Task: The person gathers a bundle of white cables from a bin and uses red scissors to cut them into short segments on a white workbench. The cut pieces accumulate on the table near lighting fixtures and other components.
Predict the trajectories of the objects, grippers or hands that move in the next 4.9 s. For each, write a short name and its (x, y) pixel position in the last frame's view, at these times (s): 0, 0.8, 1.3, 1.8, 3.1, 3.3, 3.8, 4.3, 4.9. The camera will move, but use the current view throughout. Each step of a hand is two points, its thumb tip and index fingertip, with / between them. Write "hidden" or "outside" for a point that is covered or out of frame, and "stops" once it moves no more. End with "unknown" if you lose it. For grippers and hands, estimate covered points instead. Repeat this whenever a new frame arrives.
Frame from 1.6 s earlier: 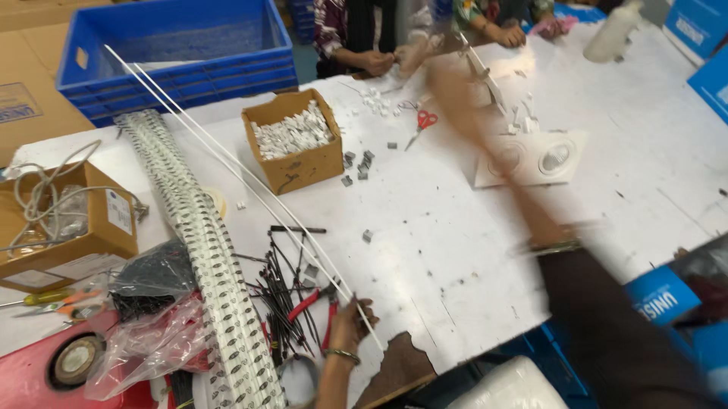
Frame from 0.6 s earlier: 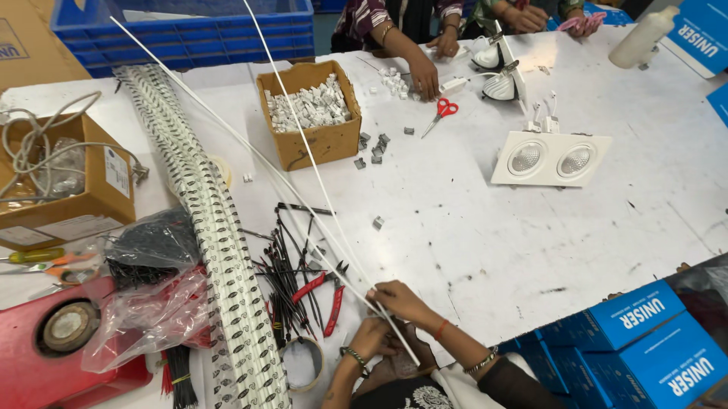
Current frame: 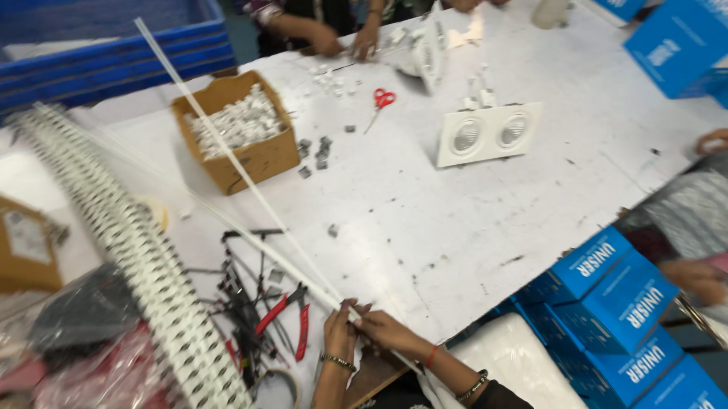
bundle of long white cables: (250, 239) (226, 225) (213, 226) (199, 223) (233, 219) (230, 218) (245, 226) (260, 243) (253, 251)
red-handled scissors: (379, 107) (379, 107) (379, 107) (379, 107) (380, 101) (387, 83) (464, 225) (465, 236) (466, 241)
left hand: (344, 297)/(359, 294) (363, 285)/(365, 278) (365, 282)/(369, 277) (372, 288)/(378, 284) (376, 229)/(385, 235) (377, 229)/(387, 236) (396, 228)/(402, 244) (414, 240)/(414, 260) (413, 251)/(410, 268)
right hand: (353, 319)/(358, 335) (423, 272)/(395, 279) (397, 304)/(384, 286) (390, 291)/(384, 287) (381, 112)/(382, 107) (389, 109)/(391, 106) (449, 271)/(461, 267) (456, 284)/(456, 283) (459, 290)/(472, 286)

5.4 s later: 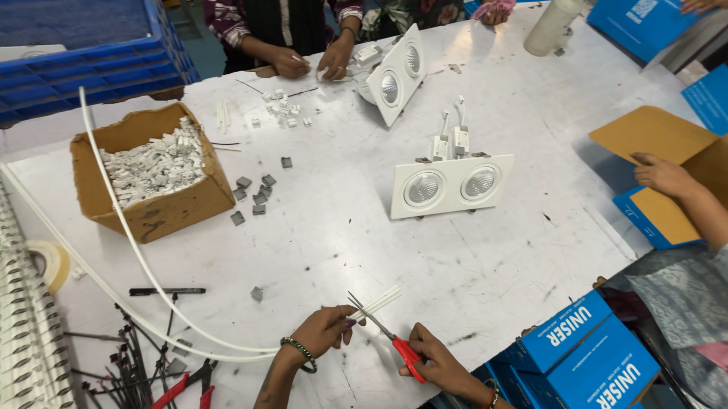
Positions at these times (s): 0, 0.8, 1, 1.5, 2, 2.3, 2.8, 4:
bundle of long white cables: (139, 317) (145, 317) (146, 318) (146, 318) (150, 321) (145, 320) (144, 319) (166, 340)
red-handled scissors: (394, 340) (385, 341) (385, 336) (386, 329) (388, 326) (388, 332) (389, 332) (471, 322)
left hand: (352, 319)/(363, 323) (349, 304)/(350, 323) (350, 302)/(350, 321) (357, 306)/(361, 322) (358, 305)/(359, 324) (359, 306)/(357, 326) (366, 315)/(362, 334) (347, 327)/(351, 331)
right hand: (396, 373)/(409, 367) (384, 374)/(399, 372) (386, 369)/(401, 371) (390, 355)/(404, 365) (393, 363)/(416, 359) (393, 364)/(415, 366) (396, 356)/(418, 360) (437, 301)/(441, 291)

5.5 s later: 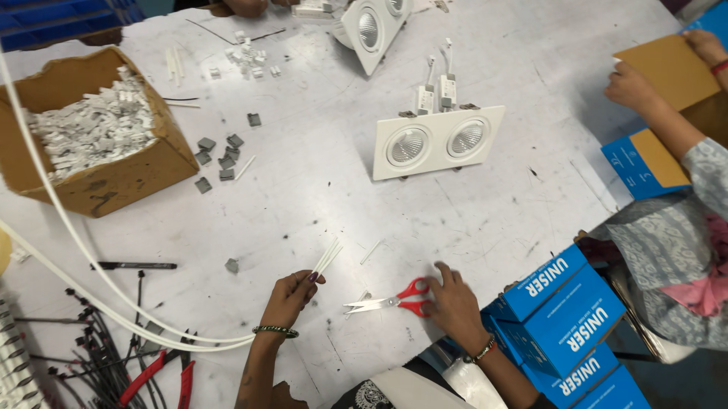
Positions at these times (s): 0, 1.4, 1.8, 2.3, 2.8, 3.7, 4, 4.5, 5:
bundle of long white cables: (134, 328) (194, 327) (194, 329) (198, 335) (200, 336) (193, 334) (191, 335) (196, 328) (200, 327)
red-handled scissors: (395, 301) (429, 280) (412, 290) (410, 293) (407, 295) (407, 294) (407, 294) (409, 260) (404, 252)
left hand: (312, 275)/(323, 284) (360, 273)/(370, 281) (373, 276)/(381, 285) (381, 281)/(388, 289) (378, 279)/(383, 290) (382, 284)/(387, 295) (379, 284)/(383, 296) (394, 291)/(386, 269) (394, 286)/(379, 248)
right hand: (424, 307)/(424, 281) (441, 309)/(442, 293) (424, 321)/(426, 303) (421, 322)/(430, 312) (417, 324)/(434, 314) (418, 321)/(434, 313) (419, 322)/(437, 314) (400, 286)/(402, 277) (399, 281)/(394, 268)

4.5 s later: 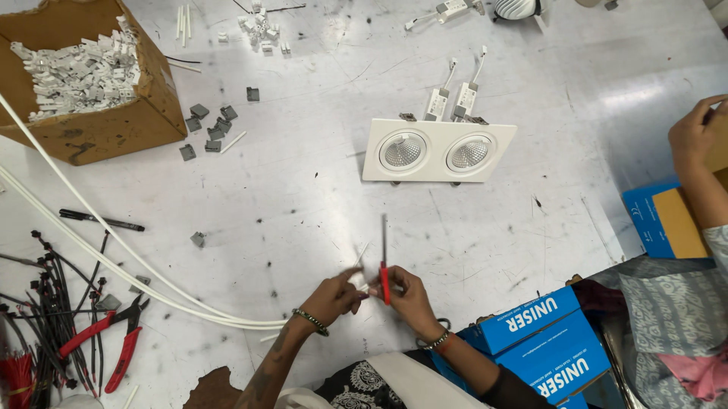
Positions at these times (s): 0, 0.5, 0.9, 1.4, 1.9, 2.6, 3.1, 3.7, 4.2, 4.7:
bundle of long white cables: (150, 292) (154, 292) (159, 276) (155, 281) (160, 286) (161, 290) (155, 292) (154, 289) (156, 289) (167, 286)
red-handled scissors: (384, 266) (381, 257) (398, 253) (422, 272) (381, 313) (376, 306) (373, 309) (373, 308) (399, 286) (398, 277)
left hand: (363, 295)/(361, 271) (363, 290)/(357, 247) (338, 291)/(342, 295) (335, 280)/(339, 281) (338, 282)/(344, 286) (347, 285)/(347, 291) (341, 286)/(341, 293) (346, 292)/(346, 301) (344, 297)/(348, 299) (366, 301)/(363, 306)
right hand: (370, 291)/(374, 282) (369, 286)/(367, 272) (383, 275)/(382, 269) (403, 296)/(407, 290) (378, 351)/(394, 339) (369, 338)/(395, 333) (368, 339)/(399, 337) (369, 337)/(395, 338) (377, 310)/(387, 313) (373, 293)/(374, 289)

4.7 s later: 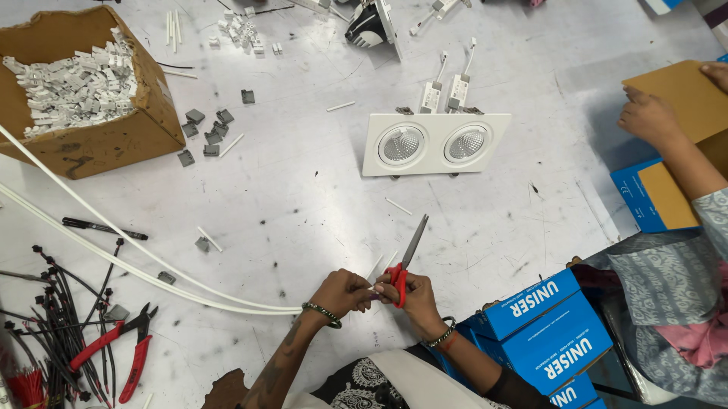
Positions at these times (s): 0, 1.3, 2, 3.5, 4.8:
bundle of long white cables: (176, 290) (191, 288) (191, 291) (188, 293) (191, 286)
red-handled scissors: (403, 267) (388, 293) (386, 293) (384, 297) (412, 250)
left hand: (373, 292)/(370, 298) (347, 278)/(350, 282) (348, 279)/(352, 283) (345, 290)/(346, 295) (344, 285)/(347, 287)
right hand: (380, 285)/(380, 281) (382, 328)/(403, 322) (378, 327)/(400, 321) (380, 328)/(410, 328) (397, 272)/(397, 266)

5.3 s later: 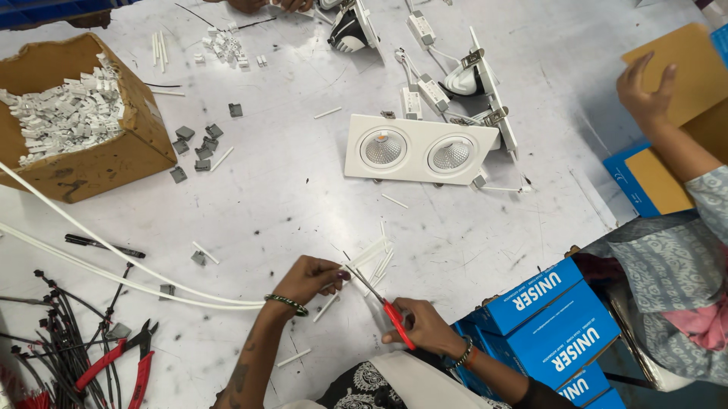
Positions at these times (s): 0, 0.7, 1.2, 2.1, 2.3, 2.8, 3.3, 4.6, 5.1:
bundle of long white cables: (191, 300) (192, 302) (184, 304) (179, 317) (187, 312) (180, 316) (204, 309) (205, 313) (198, 316)
red-handled scissors: (384, 304) (379, 299) (379, 303) (401, 283) (393, 290) (378, 278) (399, 253) (375, 299) (376, 304)
left hand: (341, 272)/(347, 276) (348, 280)/(351, 286) (344, 281)/(348, 287) (346, 304)/(351, 309) (366, 307)/(368, 310) (365, 300)/(362, 297) (354, 296)/(355, 299) (349, 280)/(353, 282) (346, 282)/(349, 287)
right hand: (382, 340)/(398, 325) (376, 332)/(404, 328) (377, 334)/(406, 334) (384, 311)/(389, 312) (380, 307)/(378, 295) (375, 300)/(371, 291) (390, 281)/(387, 273) (374, 338)/(402, 325) (377, 338)/(408, 333)

